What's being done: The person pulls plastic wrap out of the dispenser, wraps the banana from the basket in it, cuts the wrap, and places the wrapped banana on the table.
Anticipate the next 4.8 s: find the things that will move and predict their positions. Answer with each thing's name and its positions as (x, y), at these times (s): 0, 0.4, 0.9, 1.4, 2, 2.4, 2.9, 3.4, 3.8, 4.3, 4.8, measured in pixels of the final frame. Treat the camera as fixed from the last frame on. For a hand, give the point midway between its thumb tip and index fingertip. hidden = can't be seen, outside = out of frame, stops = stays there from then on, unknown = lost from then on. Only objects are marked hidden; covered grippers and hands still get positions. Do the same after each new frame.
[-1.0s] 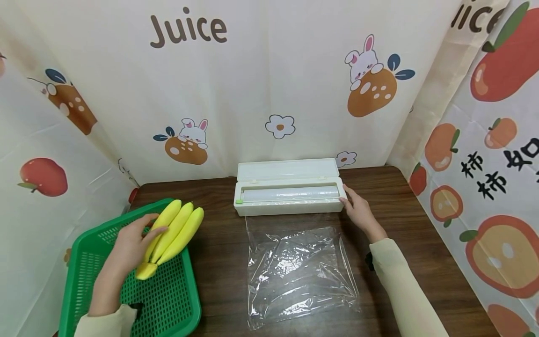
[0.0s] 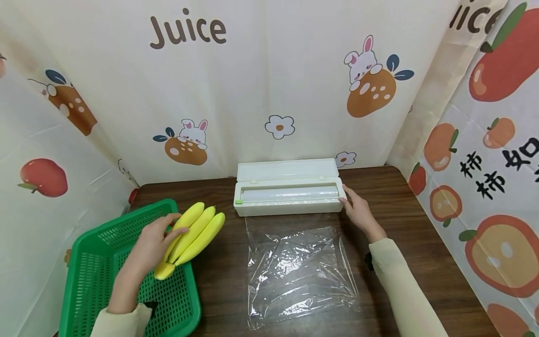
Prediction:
yellow banana bunch: (193, 236) (202, 238) (212, 238) (216, 238) (232, 239) (239, 240) (246, 234) (260, 235) (269, 237) (281, 243) (292, 251)
left hand: (184, 223) (195, 226) (203, 227) (208, 226) (224, 227) (232, 227) (241, 222) (256, 225) (263, 227) (276, 232) (289, 241)

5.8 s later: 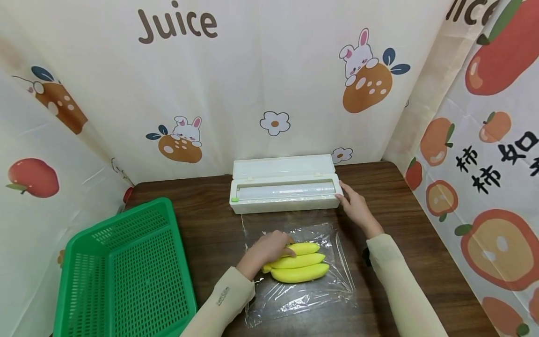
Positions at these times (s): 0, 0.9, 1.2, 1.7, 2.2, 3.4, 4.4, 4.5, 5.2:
clear plastic wrap sheet: (298, 268) (298, 268) (298, 268) (298, 268) (298, 268) (297, 268) (297, 265) (297, 263) (295, 254)
left hand: (296, 255) (296, 251) (292, 242) (284, 241) (276, 252) (266, 324) (255, 313) (254, 307) (253, 273)
right hand: (340, 188) (340, 188) (340, 188) (344, 189) (342, 221) (341, 303) (347, 303) (347, 301) (341, 267)

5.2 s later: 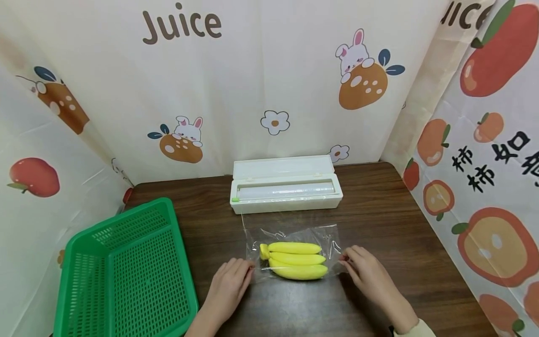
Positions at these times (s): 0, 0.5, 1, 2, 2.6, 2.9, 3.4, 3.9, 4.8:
clear plastic wrap sheet: (296, 252) (295, 248) (295, 247) (295, 246) (295, 245) (295, 246) (291, 241) stops
left hand: (254, 271) (256, 262) (260, 261) (264, 255) (281, 246) (282, 242) (278, 240) (274, 244) (291, 265)
right hand: (340, 265) (330, 256) (327, 252) (320, 254) (314, 253) (314, 252) (314, 253) (314, 264) (315, 259)

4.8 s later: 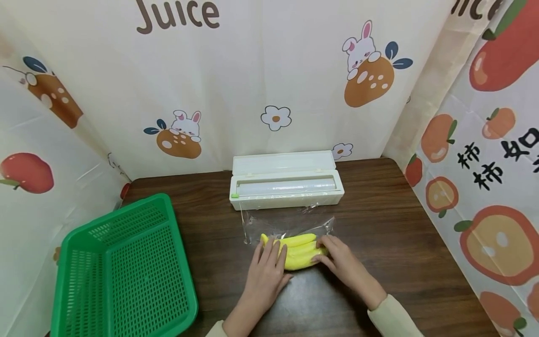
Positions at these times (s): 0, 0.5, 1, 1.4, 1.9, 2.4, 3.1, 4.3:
yellow banana bunch: (294, 252) (293, 243) (291, 235) (291, 230) (291, 228) (290, 227) (290, 226) (285, 226)
clear plastic wrap sheet: (291, 239) (292, 235) (290, 230) (290, 225) (290, 224) (289, 223) (289, 223) (283, 224)
left hand: (291, 264) (290, 253) (290, 240) (282, 220) (282, 218) (282, 221) (266, 213) (234, 197)
right hand: (315, 258) (314, 245) (312, 229) (311, 220) (311, 217) (309, 216) (309, 210) (259, 182)

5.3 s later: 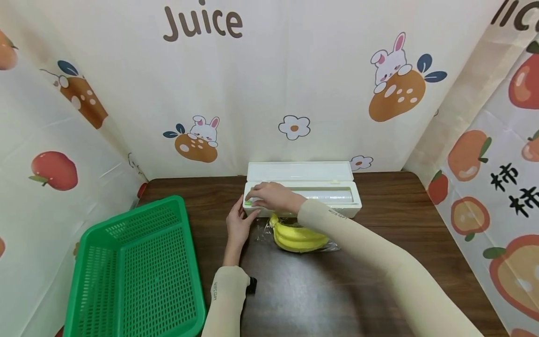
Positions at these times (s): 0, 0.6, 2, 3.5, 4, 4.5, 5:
small green cutter slider: (249, 203) (251, 203) (253, 203) (256, 203) (257, 203) (260, 203) (262, 204)
right hand: (248, 204) (248, 205) (253, 205) (255, 205) (256, 205) (260, 205) (262, 205)

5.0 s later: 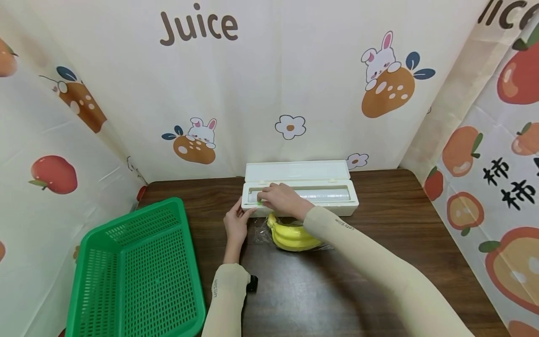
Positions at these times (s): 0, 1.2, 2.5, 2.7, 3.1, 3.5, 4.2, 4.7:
small green cutter slider: (259, 203) (264, 203) (269, 203) (269, 203) (270, 204) (275, 203) stops
right hand: (260, 204) (264, 204) (269, 205) (269, 205) (269, 205) (273, 205) stops

